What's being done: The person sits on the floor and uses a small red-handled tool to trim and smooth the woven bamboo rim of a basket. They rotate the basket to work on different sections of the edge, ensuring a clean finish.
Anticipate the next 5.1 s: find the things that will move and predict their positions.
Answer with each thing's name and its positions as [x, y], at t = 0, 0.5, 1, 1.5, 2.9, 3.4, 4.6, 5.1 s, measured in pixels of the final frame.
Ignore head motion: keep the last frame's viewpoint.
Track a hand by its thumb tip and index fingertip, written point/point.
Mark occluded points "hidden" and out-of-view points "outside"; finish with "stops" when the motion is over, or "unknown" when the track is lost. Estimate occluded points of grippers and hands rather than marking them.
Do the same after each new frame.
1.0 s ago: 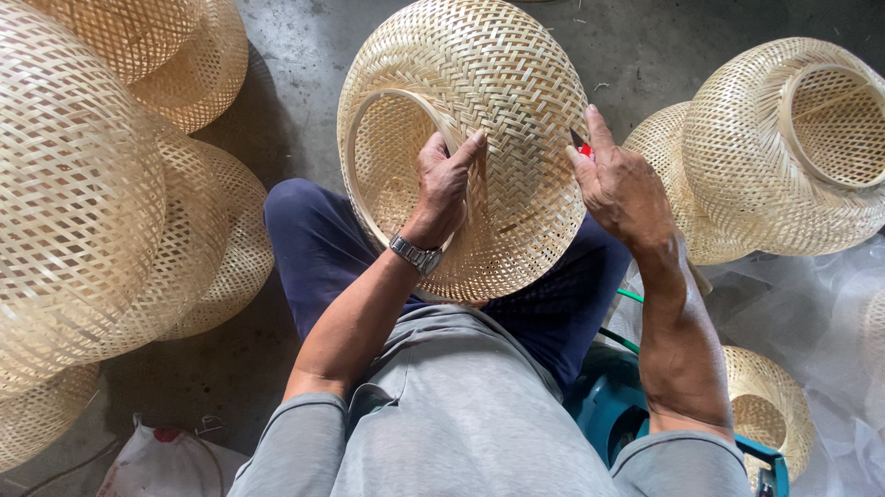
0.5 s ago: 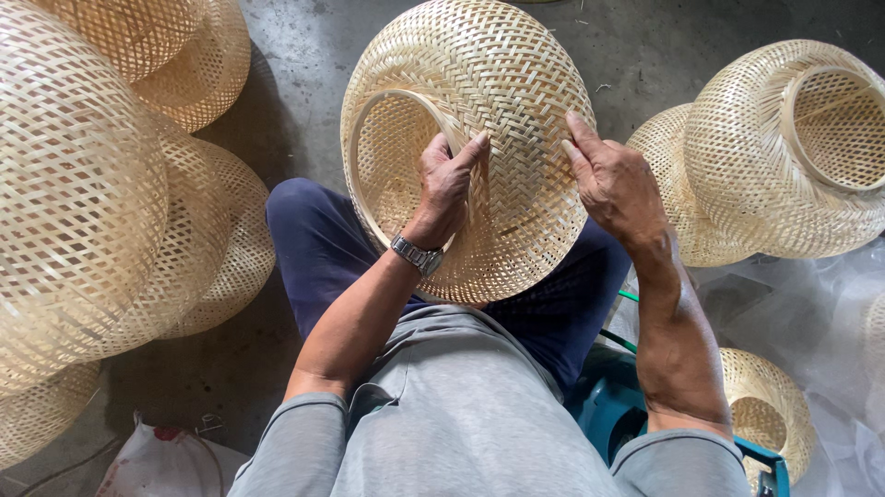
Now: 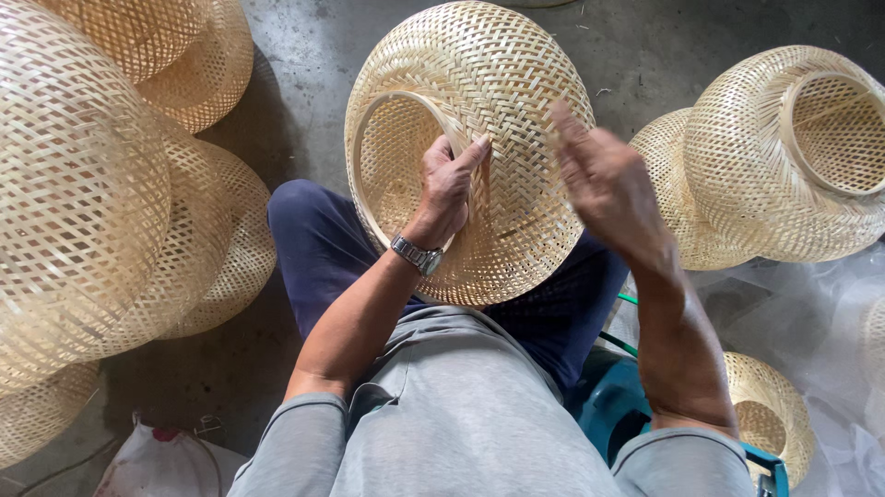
small red-handled cutting tool: [610, 146] [623, 143] [572, 179] [556, 183] [552, 185] hidden [551, 166] hidden
left hand: [482, 138]/[484, 128] [466, 127]/[471, 130] [462, 127]/[469, 128] [464, 123]/[473, 123] [466, 123]/[475, 120] [468, 124]/[475, 123] [475, 123]/[484, 120] [472, 118]/[480, 118]
right hand: [564, 148]/[562, 100] [608, 144]/[632, 111] [563, 190]/[577, 139] [545, 200]/[549, 138] [542, 200]/[550, 140] [534, 198]/[534, 149] [545, 185]/[533, 129] [536, 183]/[514, 144]

